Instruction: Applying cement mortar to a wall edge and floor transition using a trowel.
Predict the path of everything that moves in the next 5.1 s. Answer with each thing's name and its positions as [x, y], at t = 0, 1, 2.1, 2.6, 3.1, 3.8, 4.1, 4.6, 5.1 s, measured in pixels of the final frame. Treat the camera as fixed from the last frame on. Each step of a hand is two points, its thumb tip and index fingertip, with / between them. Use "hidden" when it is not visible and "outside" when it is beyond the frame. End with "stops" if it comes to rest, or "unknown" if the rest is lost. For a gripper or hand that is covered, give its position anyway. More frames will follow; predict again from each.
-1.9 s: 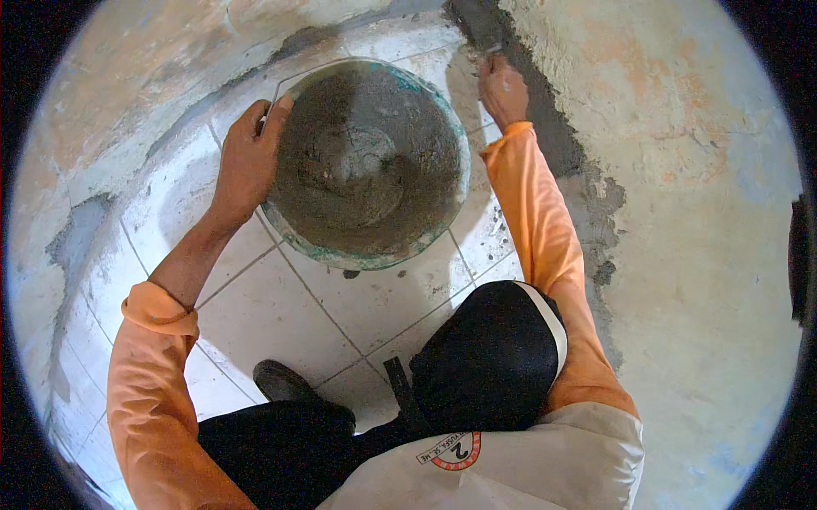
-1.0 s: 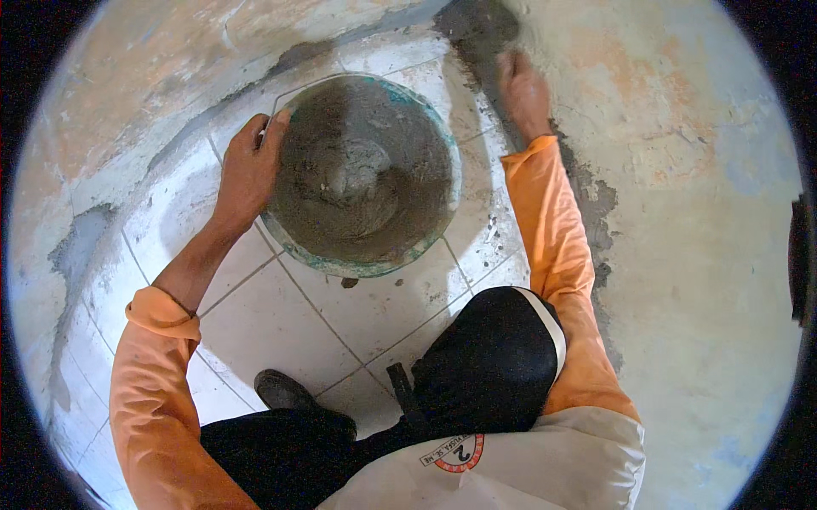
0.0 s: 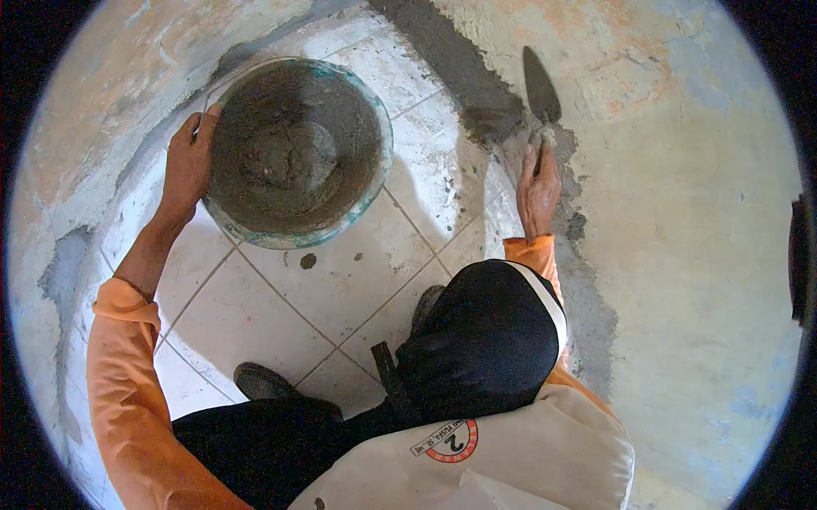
pointed steel trowel: [543, 94] [492, 143] [428, 48] [407, 23] [348, 27] [461, 100] [472, 115] [484, 115] [477, 143]
left hand: [215, 107]/[216, 125] [209, 107]/[213, 119] [211, 109]/[214, 134] [218, 108]/[216, 136] [210, 117]/[203, 148] [211, 109]/[212, 131] [212, 110]/[213, 125] stops
right hand: [531, 149]/[541, 137] [495, 196]/[507, 180] [433, 86]/[443, 76] [410, 49]/[418, 48] [373, 60]/[376, 49] [469, 144]/[478, 129] [486, 162]/[495, 143] [487, 167]/[495, 149] [494, 195]/[504, 177]

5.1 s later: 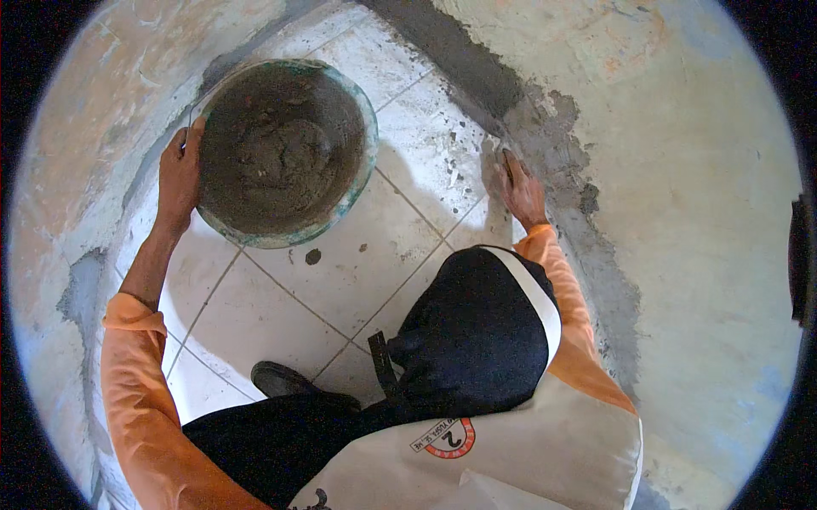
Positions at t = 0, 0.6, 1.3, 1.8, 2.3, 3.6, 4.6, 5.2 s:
pointed steel trowel: [481, 119] [474, 92] [393, 36] [387, 1] [363, 3] [471, 84] [474, 100] [462, 80]
right hand: [504, 171]/[513, 151] [485, 139]/[494, 119] [425, 76]/[432, 61] [396, 39]/[404, 30] [380, 32]/[387, 25] [475, 136]/[481, 117] [496, 155]/[505, 137] [471, 133]/[478, 114]

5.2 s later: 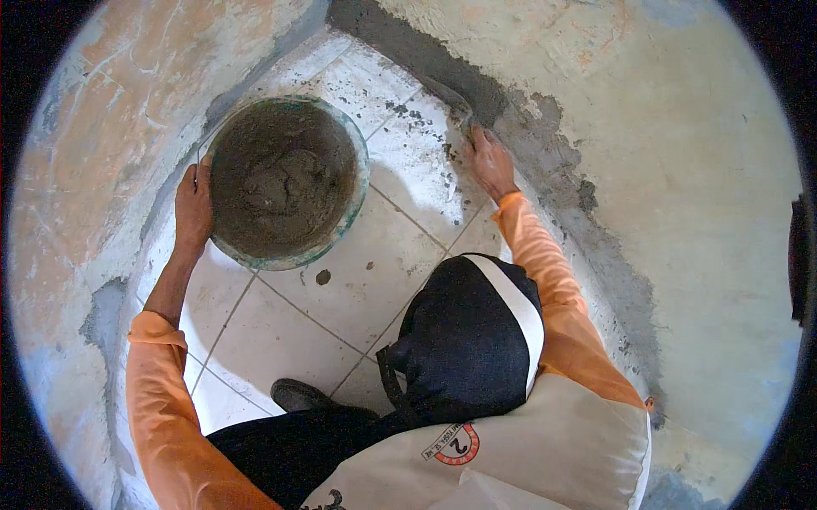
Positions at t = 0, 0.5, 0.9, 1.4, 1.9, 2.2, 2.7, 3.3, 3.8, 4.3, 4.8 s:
green bucket of mortar: [287, 182] [285, 184] [280, 185] [277, 181] [276, 181] [273, 180] [270, 177] [271, 176] [277, 177] [283, 173] [273, 178]
pointed steel trowel: [448, 97] [466, 125] [485, 141] [457, 142] [413, 174] [481, 185] [541, 220] [501, 227] [564, 148] [523, 158] [499, 146]
right hand: [464, 147]/[468, 128] [481, 173]/[485, 154] [515, 195]/[520, 178] [488, 191]/[494, 170] [466, 216]/[466, 191] [509, 242]/[513, 221] [548, 267]/[556, 251] [528, 267]/[534, 248] [555, 213]/[567, 197] [529, 211]/[543, 194] [517, 204]/[525, 192]

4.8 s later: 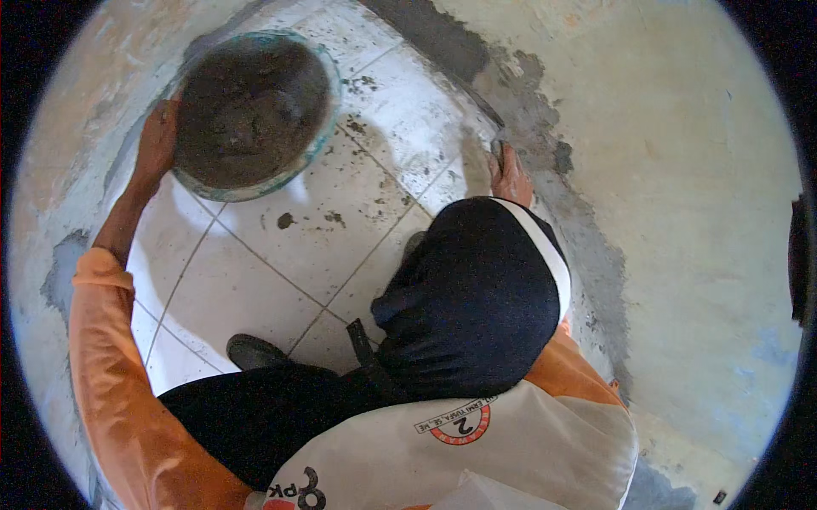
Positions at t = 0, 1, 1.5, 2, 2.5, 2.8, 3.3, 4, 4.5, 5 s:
green bucket of mortar: [254, 116] [321, 123] [329, 123] [346, 131] [314, 125] [306, 124] [320, 116] [352, 130] [349, 139] [346, 129]
pointed steel trowel: [485, 108] [348, 87] [340, 81] [356, 158] [365, 105] [356, 82] [378, 80] [378, 61] [404, 107] [367, 142]
left hand: [190, 93]/[188, 93] [262, 71]/[249, 76] [282, 74]/[266, 73] [307, 81]/[291, 75] [260, 76]/[253, 80] [252, 77]/[247, 82] [278, 65]/[268, 67] [335, 66]/[317, 62] [338, 88]/[320, 78] [331, 74]/[314, 71]
right hand: [498, 167]/[507, 156] [401, 122]/[393, 92] [417, 131]/[395, 99] [393, 170]/[390, 149] [434, 163]/[425, 129] [430, 129]/[401, 101] [444, 106]/[405, 80] [424, 102]/[387, 69] [428, 128]/[424, 111] [402, 146]/[404, 135]

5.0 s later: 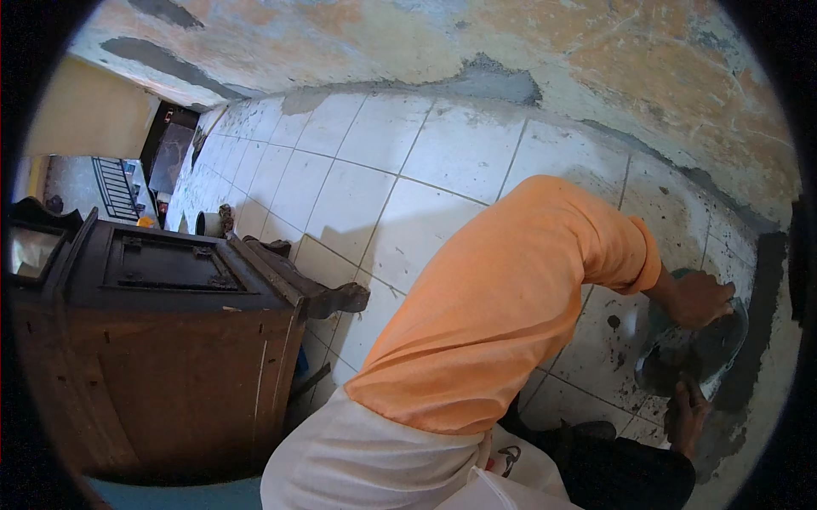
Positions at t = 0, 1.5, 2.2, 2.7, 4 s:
green bucket of mortar: [691, 343] [691, 321] [694, 343] [672, 268] [634, 191]
pointed steel trowel: [677, 356] [677, 350] [663, 334] [684, 373] [712, 418]
left hand: [722, 317]/[719, 300] [714, 259]/[705, 242] [728, 298]/[723, 279] [680, 200]/[673, 197] [633, 128]/[623, 125]
right hand: [682, 384]/[684, 379] [673, 407]/[689, 381] [651, 388]/[666, 375] [654, 436]/[668, 422] [677, 449]/[689, 448]

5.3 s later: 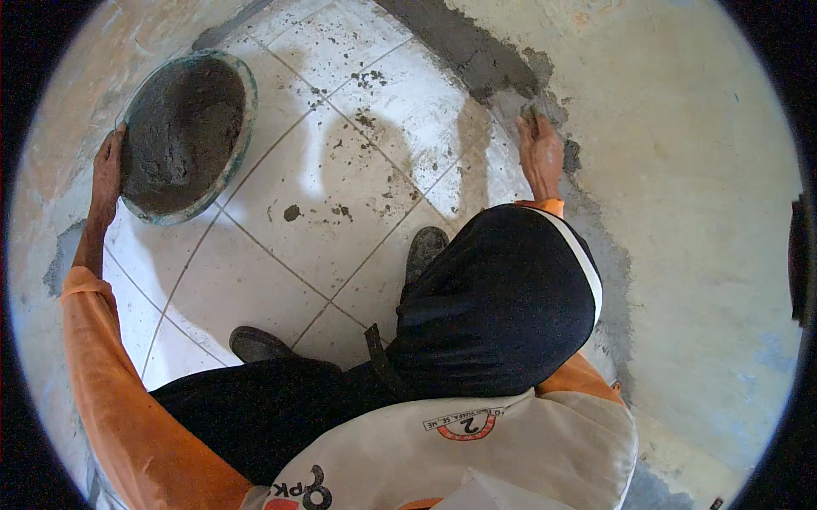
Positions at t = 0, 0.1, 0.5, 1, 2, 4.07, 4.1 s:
pointed steel trowel: [508, 87] [529, 70] [478, 78] [474, 104] [477, 79] [494, 83] [497, 83]
right hand: [520, 123]/[529, 113] [525, 127]/[534, 118] [486, 123]/[495, 114] [495, 154]/[504, 140] [490, 125]/[498, 112] [510, 128]/[520, 116] [513, 126]/[524, 115]

